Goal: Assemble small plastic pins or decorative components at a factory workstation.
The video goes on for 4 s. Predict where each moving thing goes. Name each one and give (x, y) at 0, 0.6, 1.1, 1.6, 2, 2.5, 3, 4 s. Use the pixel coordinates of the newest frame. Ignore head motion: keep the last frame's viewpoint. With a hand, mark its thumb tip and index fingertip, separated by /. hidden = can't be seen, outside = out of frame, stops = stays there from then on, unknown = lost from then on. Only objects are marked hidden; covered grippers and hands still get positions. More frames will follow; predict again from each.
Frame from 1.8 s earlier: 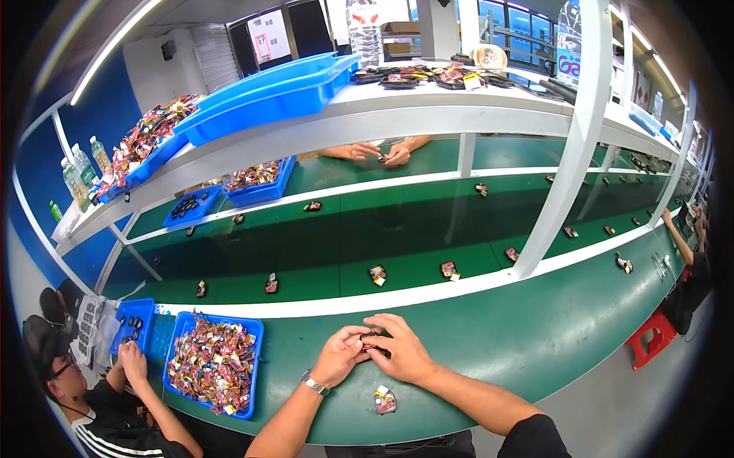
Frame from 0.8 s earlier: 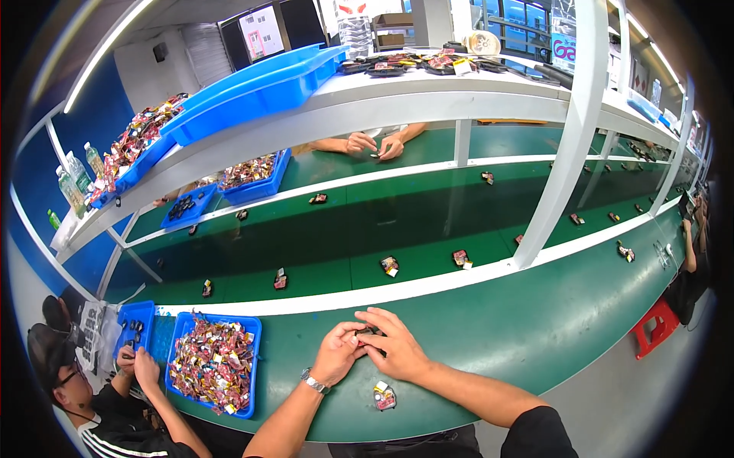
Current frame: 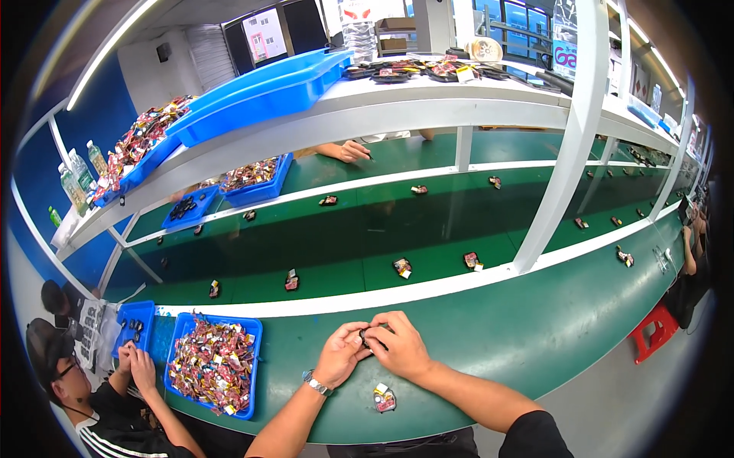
black plastic shell with red circuit board: (365, 338) (354, 340) (353, 337) (354, 341) (352, 343) (354, 338) (395, 272) (438, 264)
black plastic shell with red circuit board: (403, 268) (403, 268) (403, 268) (403, 268) (403, 268) (403, 268) (380, 298) (338, 348)
right hand: (371, 340)/(369, 333) (377, 342)/(371, 335) (374, 344)/(372, 340) (377, 343)/(372, 335) (376, 342)/(371, 335) (367, 345)/(366, 334) (402, 267)/(416, 247) (374, 341)/(373, 333)

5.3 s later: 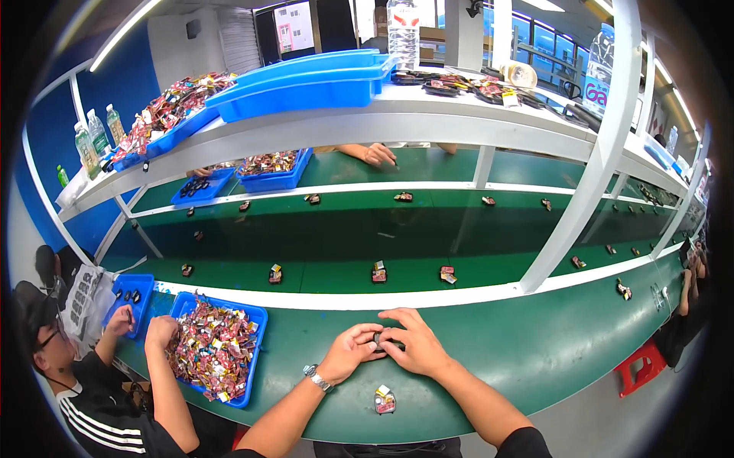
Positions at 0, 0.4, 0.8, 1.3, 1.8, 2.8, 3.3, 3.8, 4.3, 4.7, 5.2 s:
black plastic shell with red circuit board: (381, 342) (392, 340) (391, 340) (394, 338) (396, 336) (386, 336) (382, 338) (383, 334) (402, 276) (459, 266) (459, 266)
black plastic shell with red circuit board: (378, 273) (378, 273) (378, 273) (378, 273) (378, 273) (378, 273) (378, 273) (378, 273) (378, 273) (450, 273) (362, 347)
left hand: (376, 346)/(381, 328) (373, 341)/(381, 329) (370, 339)/(379, 329) (367, 339)/(371, 329) (367, 339)/(370, 329) (369, 338)/(372, 326) (370, 339)/(375, 327) (366, 335)/(370, 318) (363, 333)/(369, 318) (362, 329)/(368, 320) (368, 338)/(382, 338)
right hand: (386, 345)/(384, 339) (383, 347)/(383, 341) (380, 348)/(376, 339) (377, 346)/(374, 336) (375, 348)/(372, 338) (380, 342)/(378, 335) (381, 340)/(379, 335) (375, 342)/(373, 325) (393, 280)/(402, 268) (448, 278)/(459, 270) (387, 357)/(381, 339)

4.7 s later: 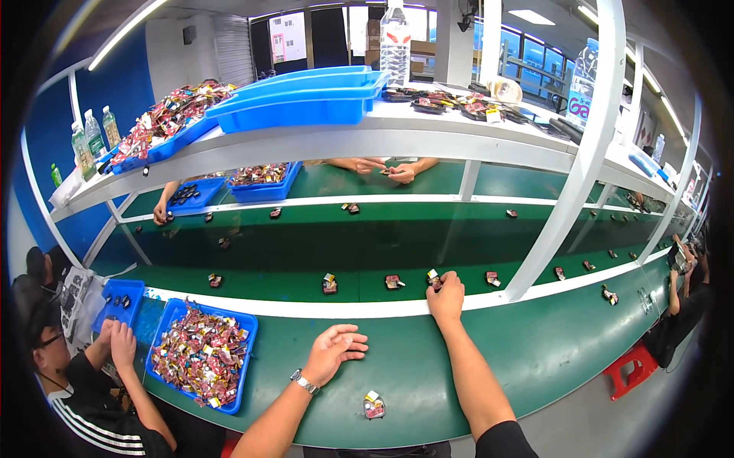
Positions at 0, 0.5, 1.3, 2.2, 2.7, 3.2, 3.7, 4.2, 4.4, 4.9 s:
black plastic shell with red circuit board: (435, 281) (354, 346) (367, 333) (379, 336) (382, 336) (377, 336) (385, 335) (381, 333) (384, 333) (375, 332)
left hand: (350, 337)/(356, 329) (356, 346)/(370, 346) (357, 347)/(364, 338) (356, 349)/(362, 339) (354, 348)/(360, 339) (353, 348)/(357, 339) (352, 347)/(356, 338) stops
right hand: (433, 288)/(443, 281) (375, 364)/(369, 347) (373, 358)/(371, 351) (368, 357)/(367, 351) (363, 356)/(362, 348) (361, 356)/(357, 346) (363, 355)/(361, 346) (365, 356)/(361, 347) (366, 354)/(363, 347) (365, 350)/(363, 340)

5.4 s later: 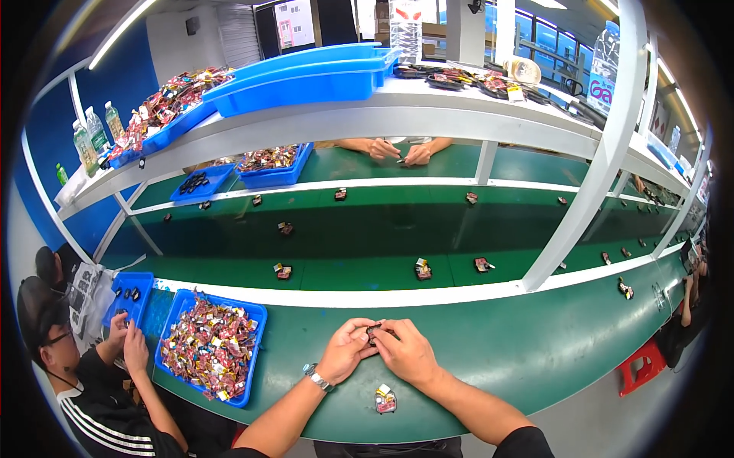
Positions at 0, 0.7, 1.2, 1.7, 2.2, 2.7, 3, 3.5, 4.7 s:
black plastic shell with red circuit board: (373, 334) (368, 338) (380, 336) (411, 283) (420, 281) stops
black plastic shell with red circuit board: (423, 269) (423, 269) (423, 269) (423, 269) (462, 281) (334, 409) (331, 403) (344, 381) (368, 342)
left hand: (368, 334)/(372, 323) (366, 334)/(371, 324) (362, 330)/(366, 317) (359, 321)/(365, 308) (359, 317)/(367, 312) (363, 323)/(379, 324) (367, 326)/(379, 318) (374, 329)/(378, 319) (371, 339)/(378, 324)
right hand: (381, 342)/(378, 332) (380, 340)/(375, 331) (369, 340)/(369, 326) (401, 272)/(404, 256) (450, 273)/(462, 260) (377, 353)/(371, 325) (386, 344)/(380, 320) (387, 337)/(380, 327) (381, 346)/(379, 340)

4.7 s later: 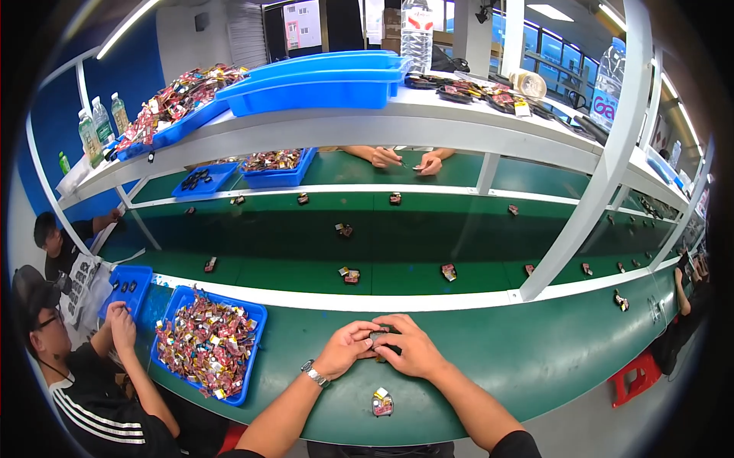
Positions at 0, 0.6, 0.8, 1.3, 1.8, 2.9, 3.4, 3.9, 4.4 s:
black plastic shell with red circuit board: (378, 341) (385, 338) (385, 338) (387, 337) (389, 332) (379, 331) (384, 335) (354, 284) (359, 284)
black plastic shell with red circuit board: (350, 276) (350, 276) (350, 276) (350, 276) (350, 276) (350, 276) (350, 276) (350, 276) (427, 294)
left hand: (371, 342)/(378, 327) (367, 337)/(374, 328) (367, 337)/(374, 328) (367, 338)/(374, 328) (366, 335)/(372, 324) (370, 335)/(375, 324) (370, 336)/(375, 324) (345, 276)/(346, 270) (348, 277)/(348, 271)
right hand: (381, 349)/(379, 343) (378, 346)/(376, 338) (378, 345)/(375, 337) (379, 346)/(375, 337) (379, 343)/(376, 332) (382, 341)/(379, 333) (384, 339)/(381, 332) (414, 298)/(426, 284) (408, 297)/(418, 277)

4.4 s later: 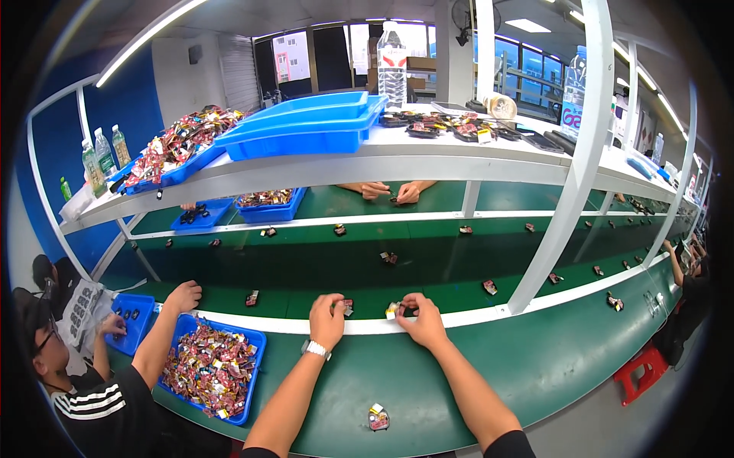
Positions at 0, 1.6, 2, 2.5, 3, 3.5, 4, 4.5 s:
black plastic shell with red circuit board: (346, 307) (400, 296) stops
black plastic shell with red circuit board: (404, 310) (369, 353) stops
left hand: (339, 303)/(340, 298) (367, 363)/(375, 347) (366, 362)/(376, 348) (363, 358)/(373, 348) stops
right hand: (398, 319)/(406, 300) (377, 362)/(375, 357) (375, 364)/(373, 358) (373, 364)/(370, 358) (370, 366)/(367, 357) (370, 364)/(366, 355) (372, 362)/(370, 355) (374, 358)/(371, 352)

